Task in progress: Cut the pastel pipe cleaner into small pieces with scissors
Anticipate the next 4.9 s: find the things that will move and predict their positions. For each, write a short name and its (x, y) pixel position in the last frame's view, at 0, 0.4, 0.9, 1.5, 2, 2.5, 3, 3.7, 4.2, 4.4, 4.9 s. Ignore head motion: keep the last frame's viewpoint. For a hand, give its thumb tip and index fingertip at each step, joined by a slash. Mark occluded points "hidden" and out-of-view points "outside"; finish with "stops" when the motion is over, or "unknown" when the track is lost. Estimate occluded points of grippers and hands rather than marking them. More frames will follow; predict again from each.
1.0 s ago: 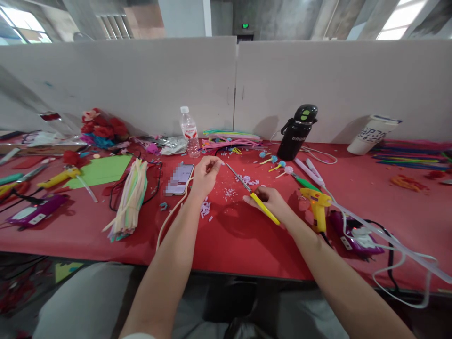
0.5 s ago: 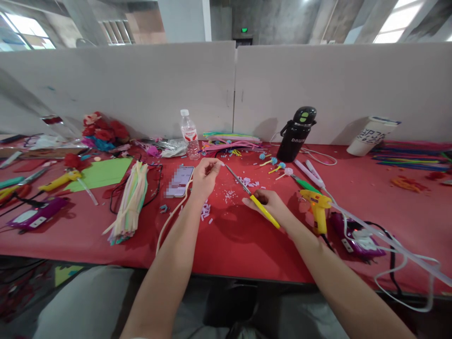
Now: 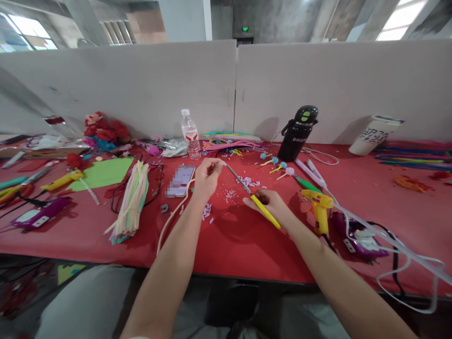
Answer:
left hand: (224, 163)/(224, 165) (224, 163)/(224, 165) (224, 164)/(224, 166) (222, 162)/(223, 165) (221, 161)/(222, 165) (218, 165)/(218, 173) (220, 164)/(216, 175) (223, 166)/(217, 177) (224, 167)/(218, 177) (224, 166)/(219, 176) (224, 166)/(223, 172)

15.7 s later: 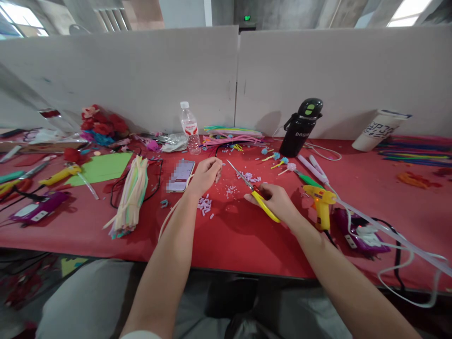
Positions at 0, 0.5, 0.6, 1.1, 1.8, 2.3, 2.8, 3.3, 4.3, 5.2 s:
yellow-handled scissors: (254, 192) (254, 192) (253, 192) (253, 193) (252, 194) (253, 194) (252, 194) (253, 192) (253, 191) (265, 181)
short lilac pipe cleaner piece: (223, 165) (222, 164) (221, 164) (222, 164) (223, 165) (223, 165) (224, 165) (223, 165) (222, 165) (208, 178)
left hand: (222, 164)/(219, 171) (222, 161)/(216, 170) (222, 160)/(216, 170) (221, 159)/(218, 173) (223, 159)/(220, 173) (223, 160)/(219, 173) (223, 160)/(219, 174) (223, 160)/(218, 173) (222, 161)/(217, 172) (211, 181)/(202, 188)
right hand: (247, 199)/(264, 200) (247, 199)/(262, 201) (247, 199)/(263, 201) (246, 199)/(262, 200) (246, 200)/(264, 200) (246, 200)/(263, 200) (246, 200)/(264, 200) (247, 200)/(263, 200) (247, 199)/(263, 200) (258, 185)/(269, 190)

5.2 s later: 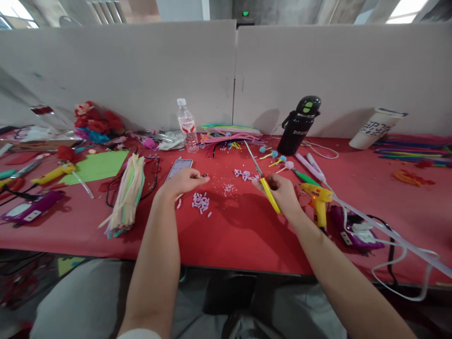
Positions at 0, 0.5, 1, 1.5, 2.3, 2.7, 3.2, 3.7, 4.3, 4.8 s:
yellow-handled scissors: (263, 179) (269, 172) (268, 172) (266, 174) (256, 178) (258, 192) stops
short lilac pipe cleaner piece: hidden hidden hidden (235, 172) (224, 159) (219, 165) (226, 166) (228, 167) (227, 163) (230, 163)
left hand: (208, 179)/(200, 186) (232, 172)/(233, 169) (234, 171)/(236, 170) (233, 172)/(234, 169) (225, 161)/(222, 165) (217, 163)/(218, 170) (224, 165)/(225, 173) (226, 168)/(226, 173) (225, 163)/(226, 171) (228, 163)/(230, 171)
right hand: (255, 184)/(267, 189) (261, 175)/(270, 183) (260, 176)/(271, 183) (258, 177)/(270, 184) (250, 186)/(265, 185) (251, 199)/(263, 193) (254, 201)/(269, 198) (255, 202)/(266, 197) stops

